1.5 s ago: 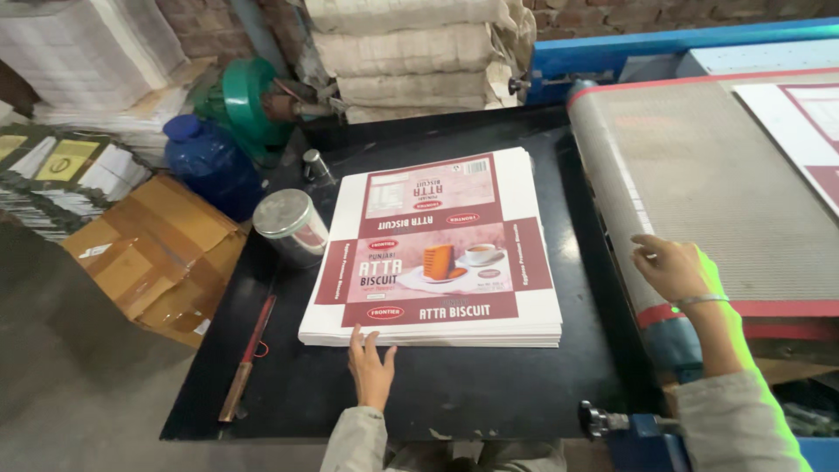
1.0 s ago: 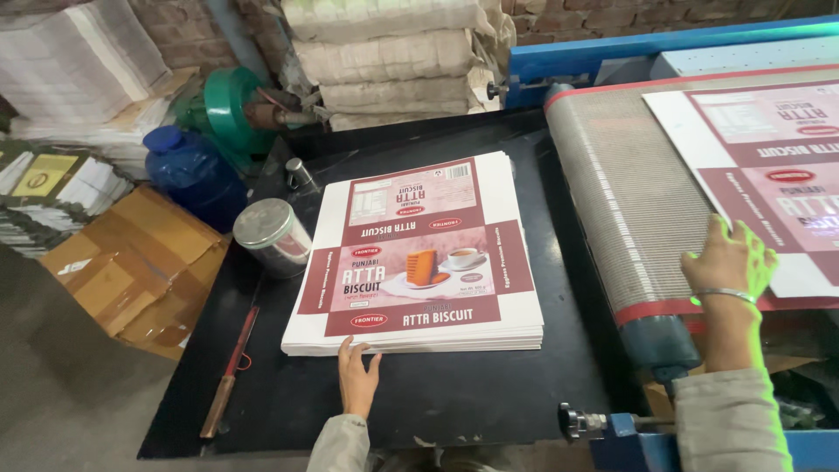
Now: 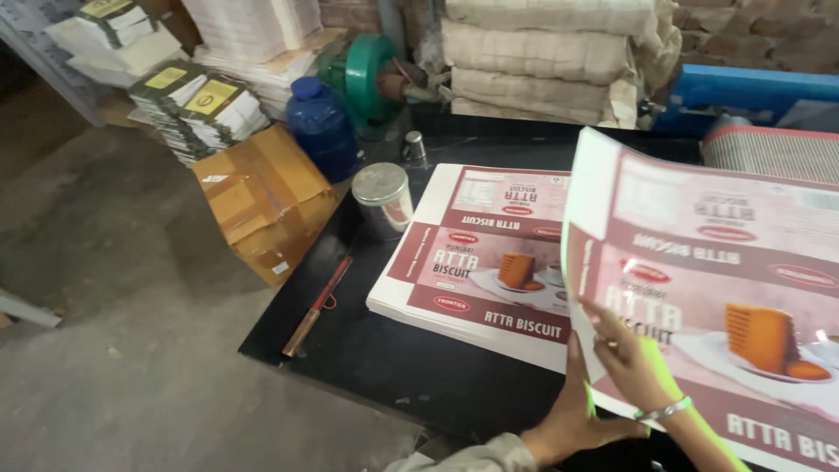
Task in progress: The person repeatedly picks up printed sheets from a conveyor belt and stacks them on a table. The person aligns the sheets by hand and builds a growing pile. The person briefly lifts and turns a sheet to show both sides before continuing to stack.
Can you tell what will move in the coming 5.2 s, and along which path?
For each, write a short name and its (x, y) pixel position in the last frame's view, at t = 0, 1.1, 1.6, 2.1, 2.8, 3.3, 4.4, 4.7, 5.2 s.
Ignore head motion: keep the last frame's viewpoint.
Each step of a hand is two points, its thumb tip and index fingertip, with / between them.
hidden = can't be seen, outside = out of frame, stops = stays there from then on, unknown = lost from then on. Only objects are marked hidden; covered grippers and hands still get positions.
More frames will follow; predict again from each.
printed Atta Biscuit sheet: (714, 282) (523, 250) (523, 247) (525, 246) (519, 241) stops
left hand: (620, 419)/(563, 336) (397, 290)/(369, 280) (391, 323)/(388, 276) (394, 325)/(395, 274) (459, 363)/(438, 317) (468, 362)/(452, 328) (640, 308)/(633, 316) (672, 322)/(673, 343) (656, 319)/(663, 311)
right hand: (606, 347)/(593, 307) (631, 374)/(589, 333) (619, 359)/(633, 312) (616, 351)/(637, 305) (727, 298)/(759, 254) (735, 297)/(754, 267) (828, 319)/outside (821, 314)/outside (685, 323)/(713, 270)

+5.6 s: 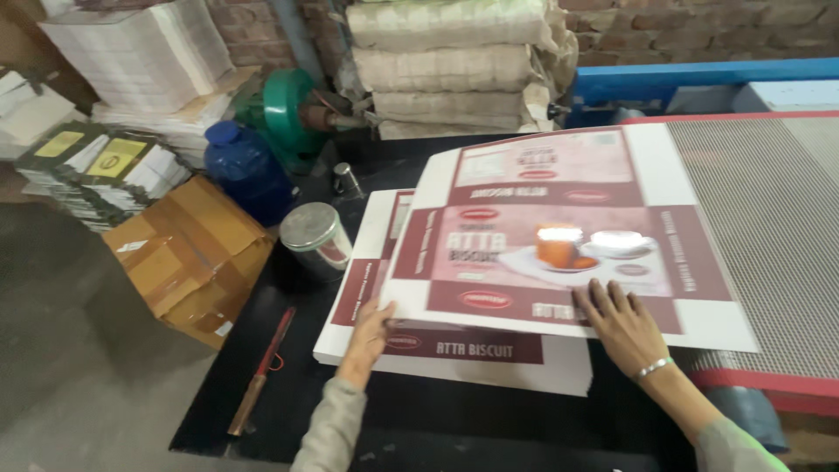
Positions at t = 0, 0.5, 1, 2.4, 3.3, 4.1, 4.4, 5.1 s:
printed Atta Biscuit sheet: (548, 226) (466, 266) (466, 263) (461, 269) (461, 269) (461, 269) (461, 269) hidden
printed Atta Biscuit sheet: hidden hidden hidden outside (832, 245) (743, 234) (596, 232) (477, 273)
left hand: (396, 305)/(397, 298) (344, 339)/(335, 328) (348, 361)/(336, 325) (472, 380)/(457, 351) (548, 354)/(543, 346) (581, 305)/(588, 304) (429, 287)/(429, 277) (351, 340)/(338, 326)
right hand: (601, 324)/(578, 285) (574, 378)/(538, 351) (580, 355)/(590, 310) (629, 323)/(629, 284) (734, 298)/(749, 273) (639, 322)/(650, 266) (624, 325)/(601, 284) (581, 390)/(554, 364)

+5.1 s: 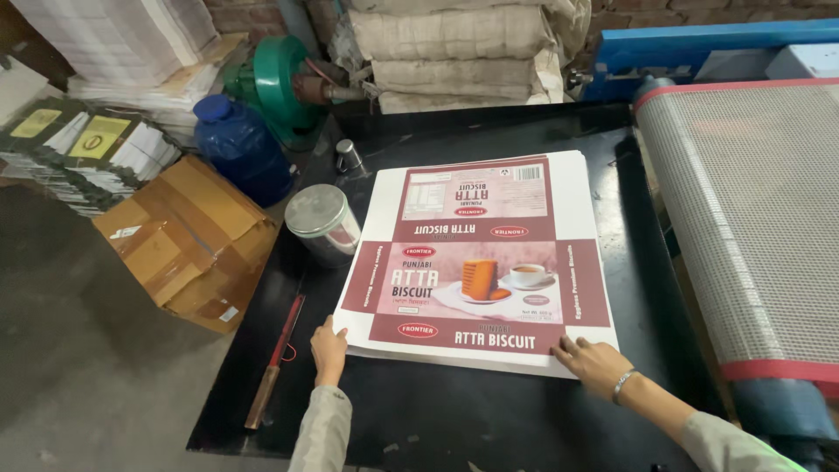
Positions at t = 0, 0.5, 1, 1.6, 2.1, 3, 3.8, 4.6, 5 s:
printed Atta Biscuit sheet: hidden hidden hidden outside outside outside (483, 246) stops
left hand: (348, 327)/(333, 314) (355, 349)/(342, 307) (348, 334)/(340, 306) (360, 355)/(346, 312) (452, 349)/(429, 309) (652, 309)/(648, 308) (349, 317)/(346, 310) (365, 330)/(344, 317) (412, 322)/(395, 302)
right hand: (586, 369)/(558, 343) (600, 335)/(609, 314) (599, 338)/(609, 323) (613, 330)/(619, 316) (687, 274)/(703, 265) (699, 287)/(697, 257) (602, 352)/(582, 336) (624, 333)/(614, 294) (649, 293)/(643, 257)

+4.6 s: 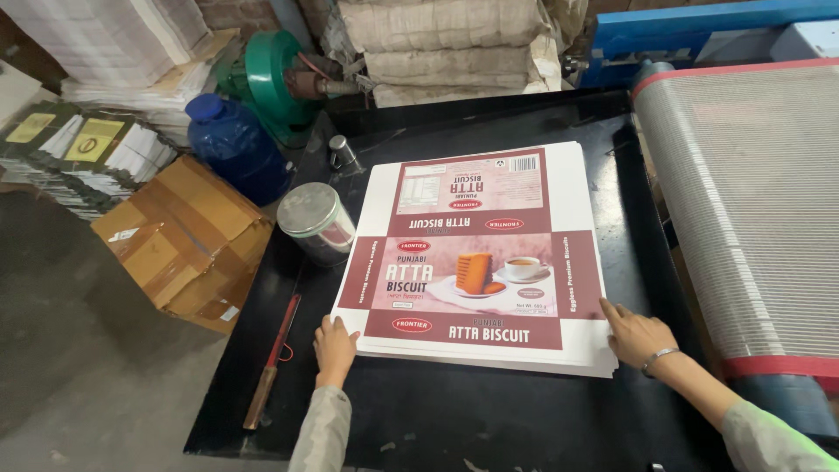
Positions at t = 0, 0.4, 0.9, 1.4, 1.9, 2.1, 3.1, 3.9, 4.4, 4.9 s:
printed Atta Biscuit sheet: hidden hidden outside outside outside outside outside (542, 225) (467, 242) (465, 241)
left hand: (358, 332)/(337, 319) (403, 325)/(386, 305) (492, 341)/(485, 326) (482, 337)/(478, 330) (483, 336)/(480, 330) (482, 336)/(479, 331) (638, 346)/(657, 368) (380, 297)/(380, 289) (342, 319)/(329, 311) (352, 330)/(331, 317)
right hand: (616, 337)/(606, 297) (639, 297)/(634, 261) (660, 308)/(656, 284) (648, 305)/(643, 282) (648, 305)/(642, 284) (648, 303)/(642, 283) (696, 267)/(688, 255) (629, 323)/(588, 289) (601, 352)/(555, 323) (594, 354)/(562, 320)

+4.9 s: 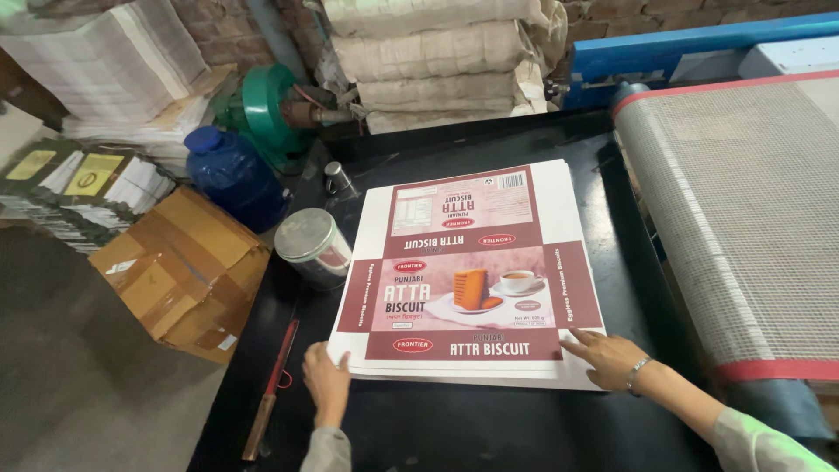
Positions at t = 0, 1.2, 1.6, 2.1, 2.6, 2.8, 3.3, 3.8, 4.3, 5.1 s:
printed Atta Biscuit sheet: hidden outside outside outside outside outside outside (560, 229) (469, 268) (471, 269)
left hand: (350, 356)/(328, 343) (461, 356)/(459, 350) (462, 356)/(460, 350) (479, 343)/(475, 341) (609, 323)/(625, 340) (627, 316)/(642, 338) (609, 302)/(614, 300) (387, 308)/(387, 307) (339, 345)/(326, 338) (345, 354)/(322, 346)
right hand: (596, 373)/(562, 339) (630, 353)/(619, 322) (628, 355)/(617, 321) (626, 355)/(614, 325) (654, 287)/(648, 274) (667, 282)/(661, 270) (636, 303)/(641, 270) (649, 319)/(614, 283) (600, 368)/(563, 345) (596, 369)/(583, 314)

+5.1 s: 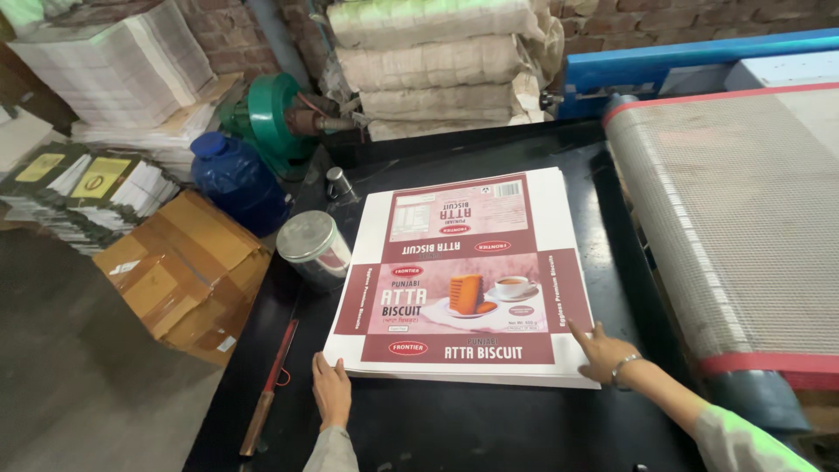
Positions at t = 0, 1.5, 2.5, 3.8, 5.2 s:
printed Atta Biscuit sheet: hidden outside (789, 206) (464, 263) (460, 268)
left hand: (340, 354)/(317, 346) (479, 346)/(474, 339) (565, 306)/(587, 325) (344, 343)/(334, 334) (390, 352)/(378, 350)
right hand: (583, 369)/(571, 316) (612, 317)/(607, 293) (646, 268)/(642, 263) (568, 369)/(533, 344) (600, 342)/(591, 316)

